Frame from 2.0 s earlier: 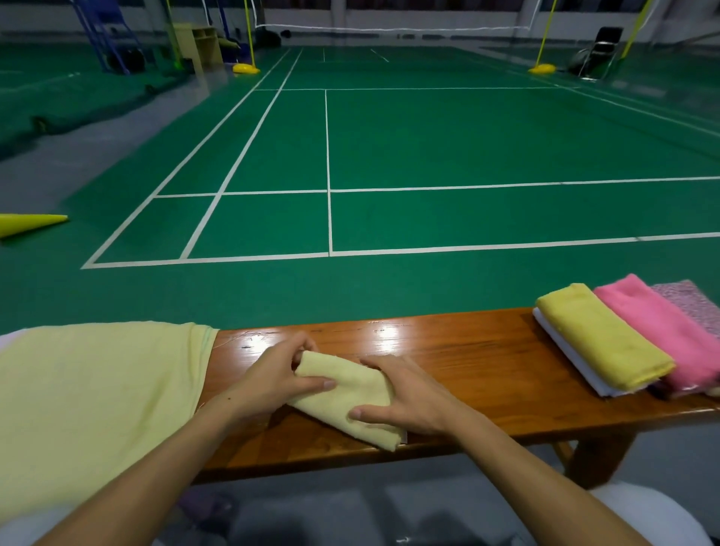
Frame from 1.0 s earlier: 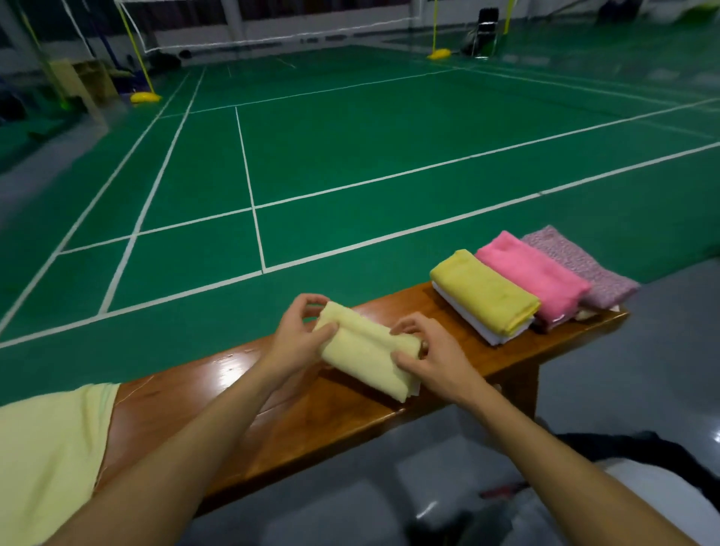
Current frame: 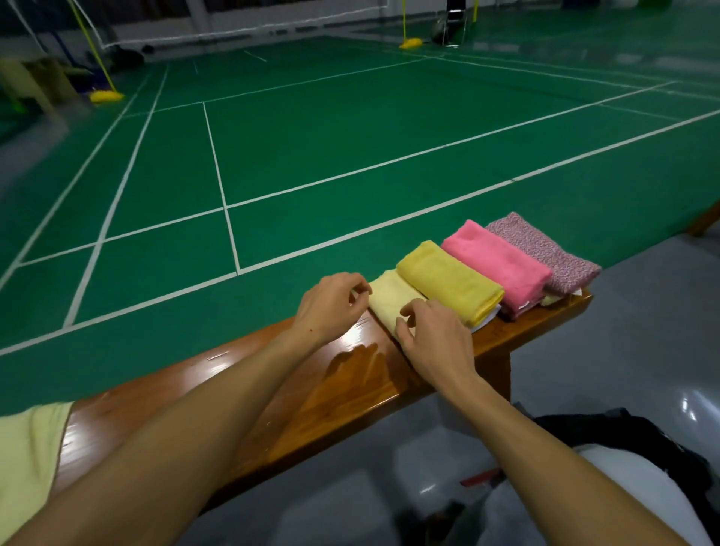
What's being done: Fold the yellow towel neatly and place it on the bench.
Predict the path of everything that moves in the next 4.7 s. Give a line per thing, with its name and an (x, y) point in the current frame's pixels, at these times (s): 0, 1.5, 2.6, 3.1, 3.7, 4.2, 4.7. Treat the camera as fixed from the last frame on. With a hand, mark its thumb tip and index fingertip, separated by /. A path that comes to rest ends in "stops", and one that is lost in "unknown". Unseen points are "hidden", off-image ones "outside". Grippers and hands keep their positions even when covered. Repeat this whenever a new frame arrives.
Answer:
pale yellow towel: (396, 302) (407, 314) stops
pale yellow towel: (25, 462) outside (222, 431) (222, 433) (177, 459) (146, 362) (140, 339)
left hand: (366, 293)/(369, 295) outside (123, 420)/(105, 426) (148, 448)/(150, 419) (44, 417)/(50, 381) outside outside
right hand: (401, 315)/(407, 312) (13, 487)/(25, 496) (302, 337)/(311, 324) (312, 360)/(308, 352) (287, 308)/(290, 278) (279, 223)/(291, 192) (282, 197)/(306, 196)

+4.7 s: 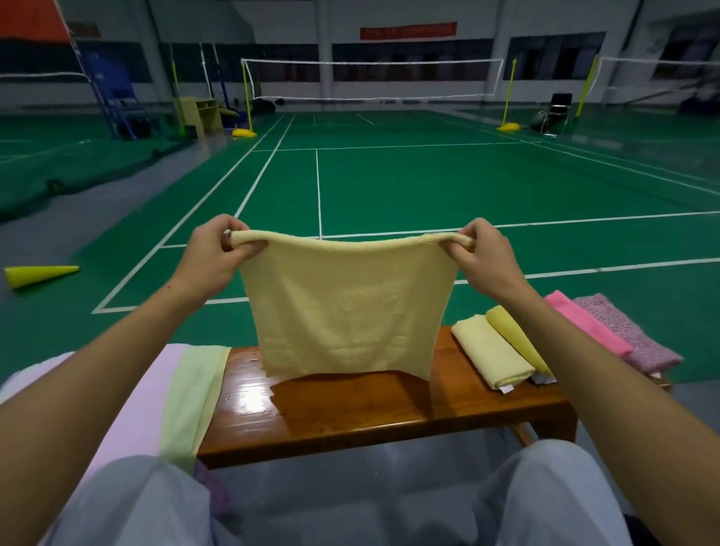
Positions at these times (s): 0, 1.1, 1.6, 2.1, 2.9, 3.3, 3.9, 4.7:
pale yellow towel: (349, 304) (342, 392) (343, 391) (345, 396) (327, 398) (327, 395) (315, 390) (315, 383)
left hand: (262, 246)/(249, 243) (275, 324)/(268, 324) (289, 340)/(282, 336) (333, 363)/(332, 358) (342, 367)/(342, 367) (351, 370)/(336, 372) (345, 383)/(319, 381) (333, 359)/(308, 358)
right hand: (445, 241)/(459, 243) (395, 306)/(398, 315) (413, 339)/(421, 348) (392, 359)/(399, 362) (383, 389)/(386, 392) (392, 367)/(393, 368) (352, 349)/(348, 348) (368, 334)/(364, 328)

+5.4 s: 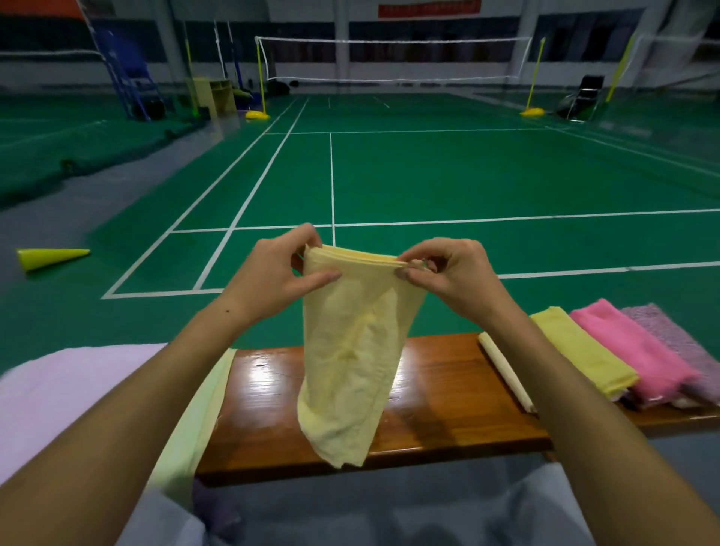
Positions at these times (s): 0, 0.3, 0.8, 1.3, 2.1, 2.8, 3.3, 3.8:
pale yellow towel: (353, 349) (375, 320) (385, 392) (372, 393) (375, 407) (373, 397) (371, 383) (373, 393)
left hand: (338, 275)/(313, 259) (331, 262)/(316, 223) (334, 271)/(323, 272) (333, 317)/(329, 313) (354, 456)/(361, 425) (360, 447)/(368, 433) (348, 406)/(353, 411) (340, 397)/(336, 413)
right hand: (402, 273)/(399, 254) (420, 244)/(422, 248) (406, 268)/(413, 262) (388, 313)/(386, 309) (405, 431)/(399, 419) (386, 498)/(381, 420) (399, 429)/(391, 419) (408, 408)/(405, 402)

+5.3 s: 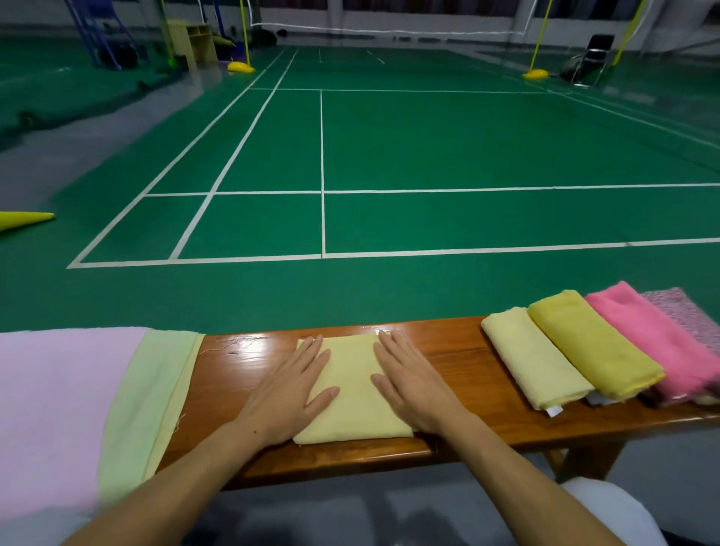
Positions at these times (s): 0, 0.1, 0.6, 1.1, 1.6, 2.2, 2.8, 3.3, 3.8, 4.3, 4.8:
pale yellow towel: (352, 388) (352, 387) (348, 380) (350, 380) (352, 387) (349, 392) (350, 394) (351, 376) (421, 360) (503, 336) (506, 340)
left hand: (336, 386)/(329, 345) (332, 390)/(331, 358) (330, 428)/(331, 407) (326, 420)/(331, 393) (313, 368)/(308, 368) (329, 376)/(330, 349) (329, 368)/(304, 369) (328, 338)/(309, 339) (406, 320)/(398, 298) (524, 293)/(523, 292) (518, 309)/(520, 305)
right hand: (373, 373)/(375, 338) (381, 373)/(379, 343) (356, 428)/(356, 393) (375, 396)/(370, 378) (384, 366)/(390, 355) (372, 381)/(370, 351) (365, 394)/(375, 357) (368, 387)/(374, 346) (465, 370)/(467, 348) (559, 348)/(571, 336) (565, 342)/(576, 337)

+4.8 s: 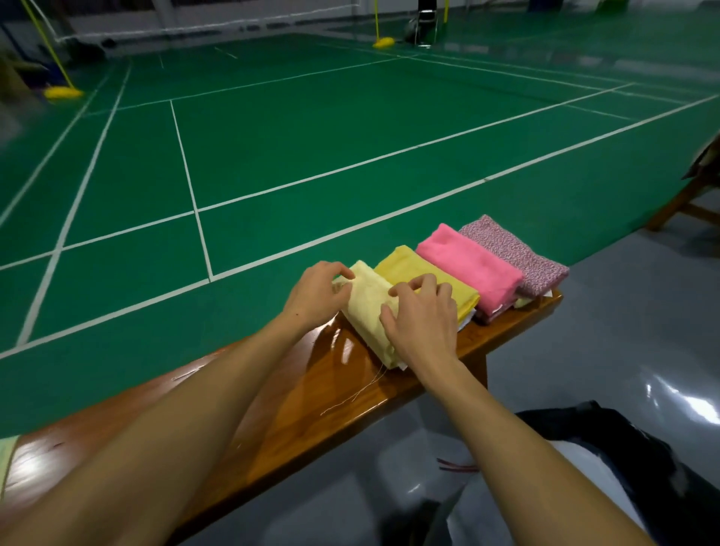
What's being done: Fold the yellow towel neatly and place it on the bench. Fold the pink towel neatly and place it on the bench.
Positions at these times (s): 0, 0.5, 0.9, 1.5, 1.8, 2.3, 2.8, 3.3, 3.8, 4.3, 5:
light pink striped towel: outside outside outside outside outside outside (189, 466) (201, 462) (159, 508) (68, 521) (12, 393)
left hand: (349, 283)/(353, 277) (136, 423)/(119, 442) outside outside outside outside (61, 453)/(64, 443) (118, 462)/(117, 443) (36, 489)/(47, 446) outside outside
right hand: (387, 301)/(399, 292) (210, 392)/(223, 399) outside outside outside (63, 462)/(66, 460) (280, 356)/(283, 370) (289, 373)/(278, 366) (283, 378)/(287, 347) (242, 313)/(257, 269) (217, 198)/(240, 204)

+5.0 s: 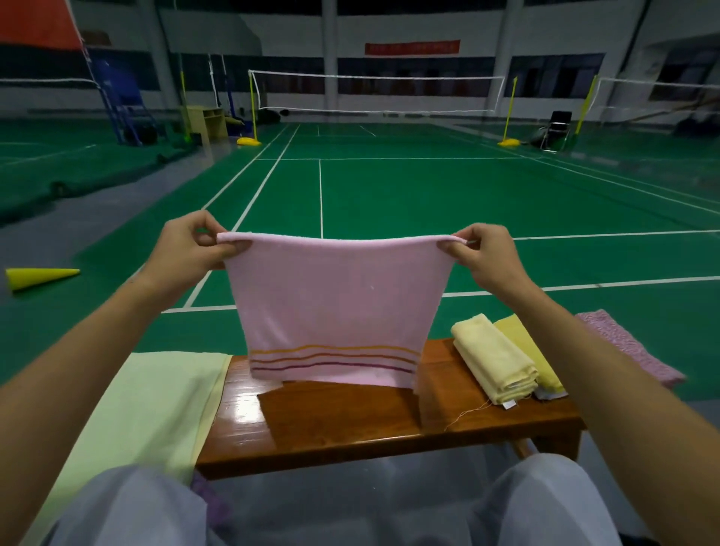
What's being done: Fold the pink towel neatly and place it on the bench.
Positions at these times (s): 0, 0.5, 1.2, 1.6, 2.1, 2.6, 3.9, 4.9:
light pink striped towel: (335, 310) (348, 328) (343, 398) (344, 399) (347, 405) (333, 404) (318, 397) (330, 347)
left hand: (243, 246)/(221, 246) (230, 239)/(211, 239) (279, 327)/(267, 328) (285, 332)/(280, 331) (347, 373)/(343, 371) (358, 383)/(369, 369) (344, 365)/(331, 368) (318, 278)/(304, 273)
right hand: (441, 243)/(451, 249) (484, 214)/(474, 233) (394, 312)/(400, 323) (405, 336)/(413, 336) (404, 374)/(415, 379) (364, 384)/(362, 365) (367, 360)/(363, 355) (372, 288)/(366, 282)

